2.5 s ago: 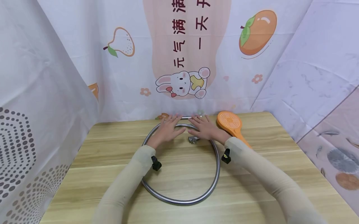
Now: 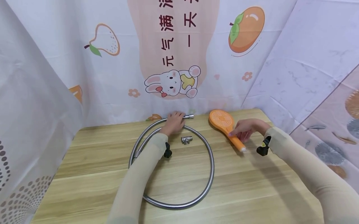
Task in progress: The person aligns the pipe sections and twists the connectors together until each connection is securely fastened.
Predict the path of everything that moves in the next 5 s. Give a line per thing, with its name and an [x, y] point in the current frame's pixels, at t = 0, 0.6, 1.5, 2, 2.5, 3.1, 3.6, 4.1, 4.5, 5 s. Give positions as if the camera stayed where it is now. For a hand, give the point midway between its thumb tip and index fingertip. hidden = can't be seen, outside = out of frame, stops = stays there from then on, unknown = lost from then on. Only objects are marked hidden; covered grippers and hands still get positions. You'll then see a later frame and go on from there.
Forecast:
orange shower head: [226, 126] [226, 127] [222, 126] [220, 125] [219, 124] [224, 105] [225, 83] [225, 77] stops
left hand: [184, 117] [184, 118] [186, 119] [186, 117] [187, 113] [181, 109] [179, 108] [179, 112] [180, 109] [180, 107]
right hand: [233, 138] [231, 140] [227, 139] [225, 139] [217, 135] [210, 118] [203, 99] [198, 93] stops

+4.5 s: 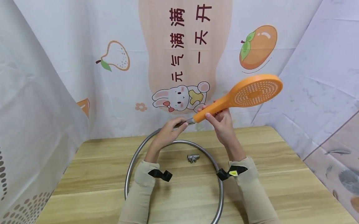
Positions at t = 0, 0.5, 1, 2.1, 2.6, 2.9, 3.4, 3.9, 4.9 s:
orange shower head: [243, 96] [243, 98] [242, 98] [244, 89] [245, 88] [244, 88] [245, 88] [246, 91] [248, 91]
left hand: [188, 124] [188, 122] [189, 126] [193, 132] [192, 131] [192, 131] [192, 130] [192, 128] [193, 128]

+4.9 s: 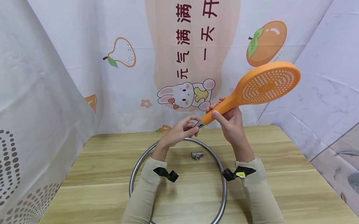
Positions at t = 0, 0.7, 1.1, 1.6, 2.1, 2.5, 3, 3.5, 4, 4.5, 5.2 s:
orange shower head: [256, 89] [256, 88] [259, 89] [257, 90] [258, 90] [259, 92] [261, 92] [262, 92] [263, 93] [264, 91] [265, 91]

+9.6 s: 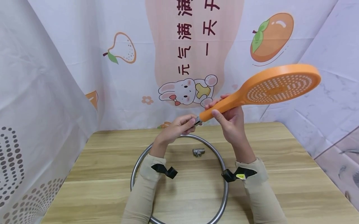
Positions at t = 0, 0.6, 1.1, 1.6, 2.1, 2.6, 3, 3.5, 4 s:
orange shower head: [266, 90] [266, 89] [257, 84] [254, 84] [257, 84] [259, 85] stops

